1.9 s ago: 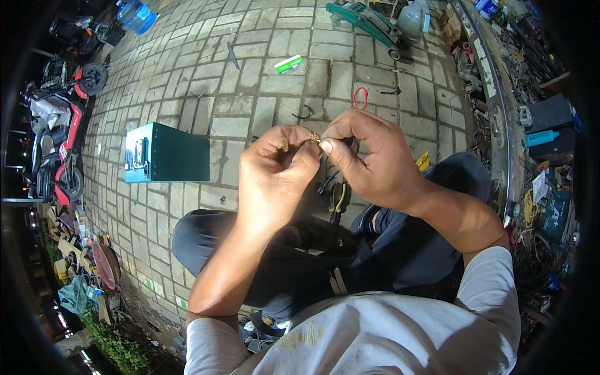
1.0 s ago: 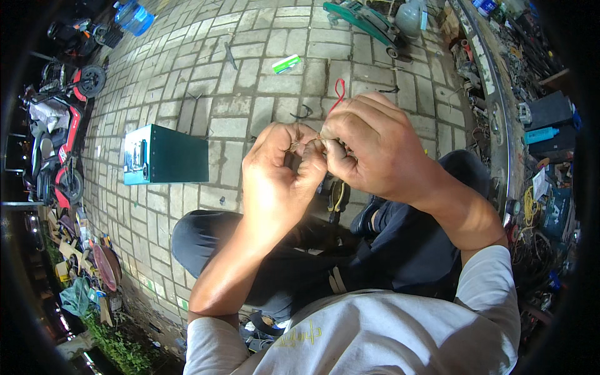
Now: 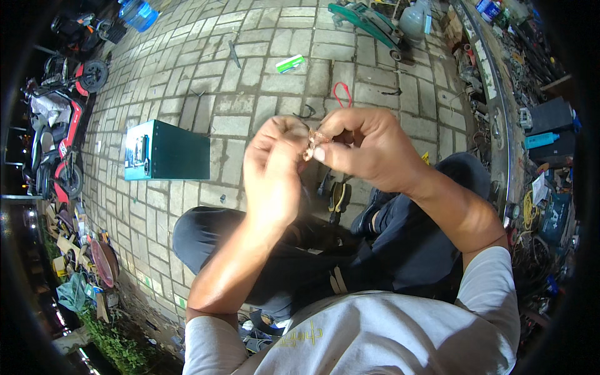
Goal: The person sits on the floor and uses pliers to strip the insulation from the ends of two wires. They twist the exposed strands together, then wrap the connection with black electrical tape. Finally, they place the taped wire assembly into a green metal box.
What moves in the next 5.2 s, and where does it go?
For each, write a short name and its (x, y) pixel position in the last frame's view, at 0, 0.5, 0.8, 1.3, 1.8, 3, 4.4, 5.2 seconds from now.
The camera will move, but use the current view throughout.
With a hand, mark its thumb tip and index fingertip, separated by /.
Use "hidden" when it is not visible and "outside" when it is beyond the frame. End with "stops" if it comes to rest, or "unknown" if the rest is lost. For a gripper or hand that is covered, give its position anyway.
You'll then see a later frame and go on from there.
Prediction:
black and red wire assembly: (314, 142) (316, 142) (321, 146) (324, 162) (331, 147) (327, 168) (354, 170) (329, 161)
left hand: (295, 129)/(301, 130) (307, 129)/(310, 130) (251, 107)/(266, 113) (272, 133)/(275, 127) (326, 148)/(319, 143) (319, 173)/(308, 170) (346, 184)/(335, 181) (287, 211)/(279, 110)
right hand: (321, 153)/(316, 152) (322, 149)/(324, 155) (332, 148)/(328, 155) (338, 162)/(338, 161) (335, 155)/(334, 157) (348, 171)/(350, 166) (379, 171)/(378, 162) (316, 165)/(309, 161)

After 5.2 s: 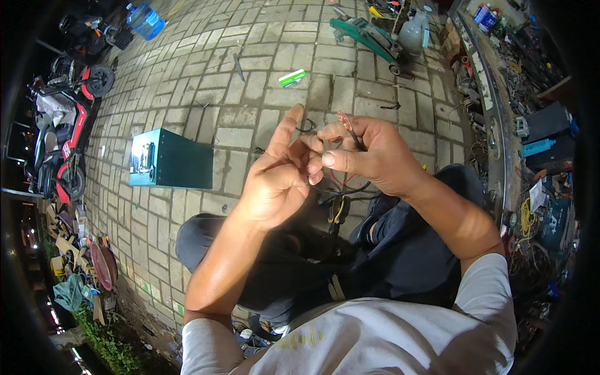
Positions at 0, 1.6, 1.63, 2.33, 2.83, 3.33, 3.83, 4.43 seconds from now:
black and red wire assembly: (339, 150) (315, 141) (315, 141) (325, 150) (333, 161) (324, 156) (331, 171) (327, 152)
left hand: (303, 186)/(304, 109) (311, 143)/(316, 136) (313, 144)/(318, 140) (320, 163)/(323, 154) (320, 168)/(326, 156) (319, 157)/(322, 160) (325, 171)/(328, 164) (317, 151)/(326, 155)
right hand: (330, 150)/(324, 150) (332, 150)/(324, 148) (332, 152)/(325, 151) (331, 149)/(340, 158) (333, 145)/(341, 163) (337, 166)/(333, 151) (335, 173)/(337, 181) (338, 157)/(344, 161)

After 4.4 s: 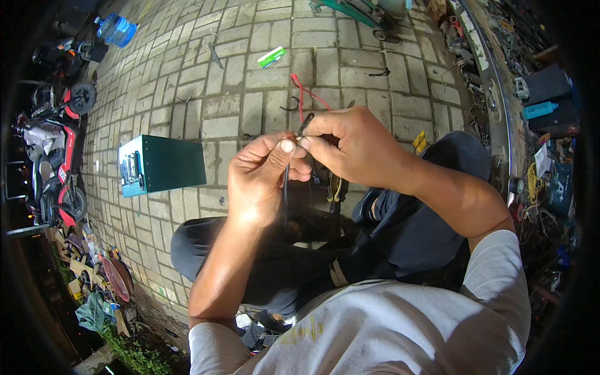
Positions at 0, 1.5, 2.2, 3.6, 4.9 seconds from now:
black and red wire assembly: (298, 138) (292, 150) (287, 143) (285, 147) (299, 140)
left hand: (286, 140)/(297, 142) (281, 135)/(291, 143) (267, 128)/(277, 137) (261, 130)/(275, 139) (273, 130)/(291, 150)
right hand: (311, 142)/(319, 145) (304, 158)/(309, 145) (296, 153)/(313, 128) (297, 129)/(296, 146) (412, 161)/(413, 158)

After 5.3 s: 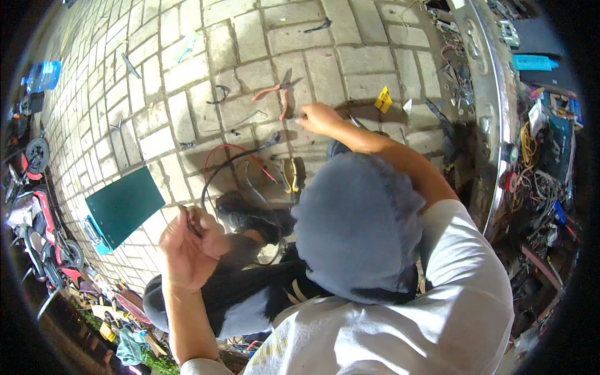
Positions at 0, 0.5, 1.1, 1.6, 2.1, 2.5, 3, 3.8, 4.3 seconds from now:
black and red wire assembly: (203, 199) (142, 207) (109, 276) (122, 299) (108, 303) (102, 293) (138, 325) (101, 300) (109, 277)
orange-handled needle-nose pliers: (281, 89) (271, 72) (140, 225) (132, 254) (139, 242) (132, 244) (138, 261) (134, 240) (145, 252)
left hand: (173, 204)/(201, 221) (128, 222)/(166, 212) (98, 278)/(113, 265) (108, 293)/(135, 304) (109, 313)/(119, 299) (100, 300)/(121, 294) (114, 316)/(145, 324) (100, 308)/(119, 299) (100, 267)/(98, 272)
right hand: (297, 124)/(303, 117) (283, 84)/(285, 88) (183, 212)/(135, 220) (154, 239)/(115, 242) (160, 244)/(151, 231) (162, 259)/(143, 235) (145, 246)/(119, 238) (158, 251)/(143, 233) (171, 286)/(175, 249)

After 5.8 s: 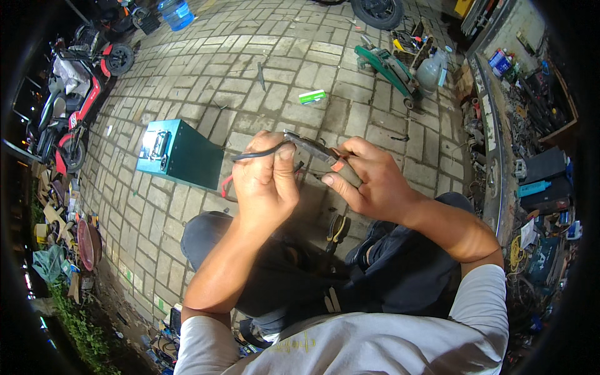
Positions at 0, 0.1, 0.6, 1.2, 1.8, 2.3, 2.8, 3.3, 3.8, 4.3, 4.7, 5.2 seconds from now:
black and red wire assembly: (281, 145) (281, 140) (302, 150) (325, 151) (335, 164) (341, 168) (342, 168) (333, 156) (336, 159) (331, 173) (319, 149) (315, 178)
orange-handled needle-nose pliers: (332, 160) (331, 160) (369, 148) hidden hidden hidden hidden hidden hidden hidden (369, 172) (369, 172)
left hand: (290, 144)/(289, 145) (288, 138)/(288, 135) (267, 119)/(340, 148) (313, 150)/(322, 163) (339, 182)/(333, 163) (337, 175)/(347, 166) (337, 174)/(334, 176) (315, 163)/(329, 152) (334, 163)/(332, 161) (329, 177)/(329, 179) (306, 160)/(302, 169) (279, 163)/(285, 178)
right hand: (329, 180)/(330, 165) (327, 184)/(329, 169) (378, 151)/(390, 139) (341, 149)/(341, 147) (356, 168)/(357, 159) (362, 163)/(361, 156) (352, 174)/(351, 160) (341, 154)/(347, 168) (345, 168)/(343, 157) (339, 178)/(340, 171) (346, 143)/(335, 131) (430, 206)/(431, 206)

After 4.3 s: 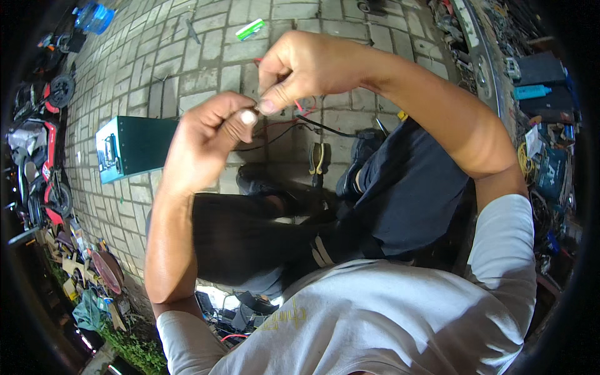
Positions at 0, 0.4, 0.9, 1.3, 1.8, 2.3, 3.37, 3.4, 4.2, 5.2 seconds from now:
black and red wire assembly: (257, 109) (238, 84) (260, 115) (269, 98) (287, 71) (284, 77) (255, 105) (255, 106) (256, 112) (270, 151)
black electrical tape roll: hidden hidden (505, 166) (505, 166) (518, 132) (327, 103) (287, 133) (283, 133) (253, 135) (264, 121)
left hand: (252, 115)/(257, 117) (223, 104)/(228, 115) (207, 117)/(223, 129) (196, 101)/(208, 104) (226, 80)/(238, 73) (311, 116)/(309, 85) (249, 123)/(256, 115) (242, 121)/(249, 109) (227, 132)/(232, 113) (261, 154)/(237, 157)
right hand: (267, 112)/(272, 101) (265, 64)/(254, 54) (416, 112)/(417, 112) (421, 174)/(428, 171) (507, 137)/(512, 133) (346, 135)/(338, 109) (300, 154)/(294, 146) (295, 156)/(290, 148) (254, 166)/(244, 141) (285, 158)/(285, 128)

